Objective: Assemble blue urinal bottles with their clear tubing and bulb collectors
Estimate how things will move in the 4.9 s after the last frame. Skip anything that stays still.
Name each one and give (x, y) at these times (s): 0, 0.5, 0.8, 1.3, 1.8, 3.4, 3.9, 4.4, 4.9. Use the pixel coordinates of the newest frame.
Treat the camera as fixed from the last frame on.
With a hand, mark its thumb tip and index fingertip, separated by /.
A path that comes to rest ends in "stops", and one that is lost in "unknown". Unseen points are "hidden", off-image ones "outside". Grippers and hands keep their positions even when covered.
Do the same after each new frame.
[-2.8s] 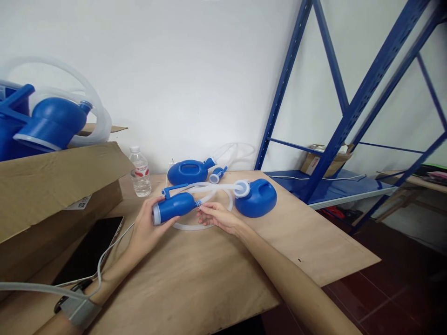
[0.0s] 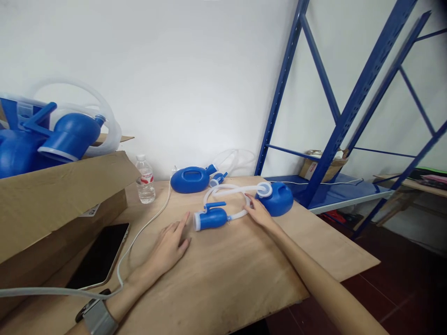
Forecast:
blue bulb collector with handle: (212, 219) (257, 227) (253, 228) (252, 207) (258, 203) stops
blue urinal bottle: (276, 198) (283, 193) (284, 195) (283, 192) (277, 190) stops
clear tubing with white cap: (230, 190) (240, 188) (240, 189) (241, 180) stops
blue urinal bottle: (191, 180) (191, 180) (191, 180) (191, 180) (191, 180) (191, 251) (190, 251) (171, 281) (179, 249)
clear tubing with white cap: (233, 159) (233, 159) (233, 159) (233, 159) (233, 159) (225, 167) (226, 167) (223, 163) (231, 179)
white plastic rim ring: hidden hidden hidden hidden hidden (216, 191) (216, 192) (190, 210) (214, 196)
left hand: (186, 237)/(188, 210) (188, 238)/(192, 215) (188, 237)/(193, 216) (189, 237)/(194, 218) (189, 238)/(195, 220) (216, 198)/(209, 204) (214, 185)/(209, 195) (205, 165)/(203, 174) (209, 191)/(205, 196)
right hand: (245, 206)/(246, 194) (269, 210)/(266, 201) (252, 232)/(250, 204) (254, 205)/(255, 191) (208, 192)/(202, 175) (213, 203)/(217, 185) (211, 204)/(219, 186) (187, 230)/(192, 201) (206, 209)/(210, 199)

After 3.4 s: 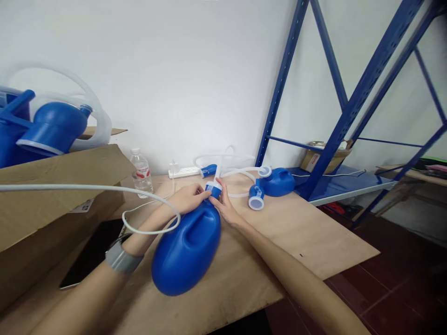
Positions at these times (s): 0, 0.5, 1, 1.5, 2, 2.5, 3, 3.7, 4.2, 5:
blue urinal bottle: (189, 246) (188, 245) (170, 275) (177, 243) (177, 247) (174, 243) (162, 222) (158, 221) (157, 218) (158, 212)
clear tubing with white cap: (223, 160) (224, 160) (221, 156) (229, 172) (230, 175) (227, 175) (230, 173) (230, 173) (227, 171) (224, 172)
blue bulb collector with handle: (209, 170) (209, 170) (209, 170) (209, 170) (209, 170) (209, 170) (209, 170) (201, 172) (193, 161) (219, 183)
clear round lid with tab: hidden hidden hidden hidden hidden hidden hidden hidden (199, 162) (213, 195)
white plastic rim ring: (214, 185) (213, 186) (186, 205) (210, 190) (210, 189) (240, 179) (225, 207) stops
left hand: (213, 193)/(206, 199) (211, 179)/(206, 190) (200, 158)/(199, 168) (205, 185)/(201, 190) (213, 217)/(211, 181) (202, 226)/(212, 189) (191, 209)/(195, 190) (191, 206)/(193, 190) (191, 203)/(190, 190) (214, 200)/(205, 192)
right hand: (210, 198)/(215, 179) (208, 198)/(217, 179) (183, 226)/(189, 196) (202, 204)/(208, 193) (216, 190)/(209, 190) (245, 172)/(240, 182) (211, 187)/(205, 183) (207, 180)/(208, 174) (206, 164)/(207, 168) (224, 196)/(225, 205)

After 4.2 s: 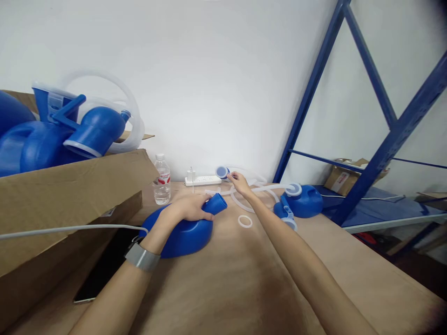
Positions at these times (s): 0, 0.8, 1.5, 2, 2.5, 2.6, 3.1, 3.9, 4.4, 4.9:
clear tubing with white cap: (251, 184) (255, 187) (254, 193) stops
blue bulb collector with handle: (223, 172) (257, 206) (257, 212) (259, 213) (259, 209) (257, 210) (256, 211) (255, 209) (256, 207) (244, 211)
clear round lid with tab: (221, 172) (237, 211) (236, 218) (239, 217) (245, 216) (239, 226) (228, 244) stops
white plastic rim ring: hidden hidden hidden hidden (247, 208) (243, 213) (241, 216) (244, 212) (244, 214) (235, 241)
left hand: (214, 217)/(211, 202) (241, 216)/(230, 205) (239, 218)/(233, 214) (244, 218)/(235, 211) (246, 220)/(239, 216) (235, 224)/(238, 218) (247, 224)/(241, 223) (247, 224)/(245, 216) (250, 221)/(241, 227) (239, 251)/(234, 245)
right hand: (227, 174)/(227, 178) (252, 213)/(252, 223) (244, 242)/(242, 224) (249, 225)/(242, 209) (256, 216)/(250, 199) (254, 217)/(248, 200) (248, 221)/(241, 205) (248, 219)/(242, 204) (253, 218)/(242, 206) (247, 219)/(239, 207)

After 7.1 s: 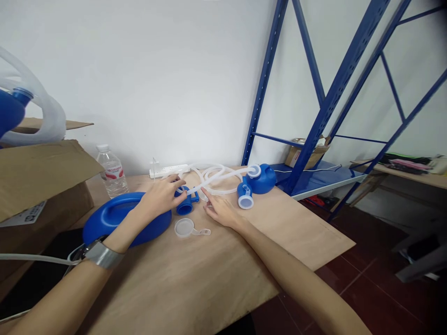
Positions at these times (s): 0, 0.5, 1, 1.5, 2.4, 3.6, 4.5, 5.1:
blue urinal bottle: (127, 220) (127, 220) (127, 222) (124, 220) (122, 220) (89, 229) stops
clear tubing with white cap: (202, 178) (202, 178) (202, 178) (202, 178) (202, 178) (186, 174) (158, 179) (151, 181)
blue bulb collector with handle: (184, 202) (184, 202) (184, 202) (184, 202) (184, 202) (196, 199) (201, 189) (201, 192)
white plastic rim ring: (208, 205) (203, 203) (198, 201) (185, 205) hidden (214, 205) (219, 203) (223, 201)
left hand: (185, 190)/(185, 186) (181, 195)/(185, 193) (178, 184)/(179, 176) (171, 187)/(171, 189) (185, 193)/(178, 185) (196, 202)/(199, 174) (204, 200)/(201, 171) (199, 194)/(198, 180)
right hand: (206, 207)/(201, 187) (205, 209)/(199, 192) (191, 189)/(186, 186) (177, 184)/(175, 192) unknown

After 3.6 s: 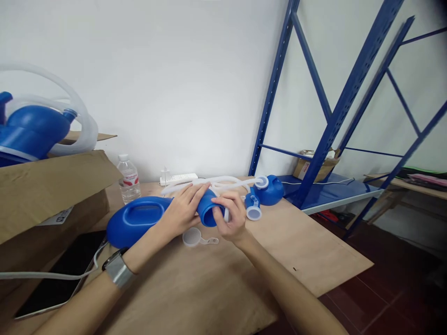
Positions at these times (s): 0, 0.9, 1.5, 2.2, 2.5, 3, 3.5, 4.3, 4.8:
clear tubing with white cap: (199, 183) (179, 187) (171, 189) (179, 185) (179, 184) (175, 186) (176, 187) (170, 190) (167, 191)
blue bulb collector with handle: (209, 207) (215, 199) (217, 202) (217, 214) (216, 223) (242, 205) (245, 210) (241, 207) (249, 211)
white plastic rim ring: (226, 214) (233, 212) (239, 210) (257, 209) (264, 208) (276, 207) (281, 214) (274, 196) (287, 205)
left hand: (207, 210)/(211, 184) (215, 209)/(214, 182) (211, 203)/(210, 189) (200, 204)/(199, 213) (199, 211)/(201, 214) (204, 204)/(211, 200) (216, 209)/(218, 202) (218, 207)/(211, 206) (224, 214)/(208, 225)
right hand: (220, 203)/(215, 199) (218, 197)/(210, 189) (215, 195)/(216, 189) (222, 219)/(219, 221) (221, 237)/(219, 241) (254, 192)/(256, 193) (252, 198)/(255, 199) (254, 183)/(256, 185) (264, 194)/(265, 193)

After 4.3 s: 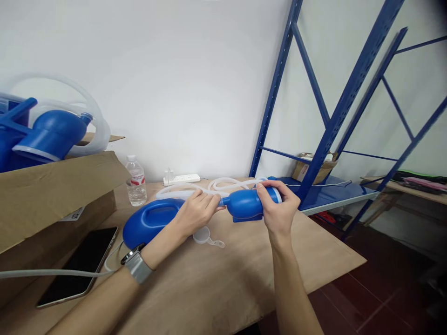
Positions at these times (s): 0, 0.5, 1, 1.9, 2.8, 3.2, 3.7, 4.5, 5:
blue urinal bottle: (154, 222) (154, 222) (154, 222) (154, 222) (154, 222) (154, 222) (165, 223) (161, 224) (158, 224)
clear tubing with white cap: (180, 189) (181, 190) (159, 186) (149, 187) (146, 212) (146, 212) (143, 216) (196, 172) (199, 181)
blue bulb collector with handle: (248, 205) (256, 209) (229, 193) (227, 204) (232, 218) (226, 220) stops
white plastic rim ring: (277, 195) (289, 204) (266, 196) (243, 187) hidden hidden (237, 209) stops
left hand: (224, 206)/(217, 205) (232, 212)/(217, 221) (213, 196)/(203, 195) (200, 186)/(197, 186) (191, 203)/(194, 186) (187, 190)/(188, 181) (192, 202)/(187, 194) (172, 173)/(180, 187) (174, 176)/(177, 194)
right hand: (258, 183)/(260, 186) (268, 194)/(269, 193) (236, 171)/(237, 173) (232, 183)/(231, 183) (231, 196)/(233, 203) (224, 197)/(222, 194) (205, 203)/(206, 192) (249, 175)/(268, 164) (265, 150)/(280, 139)

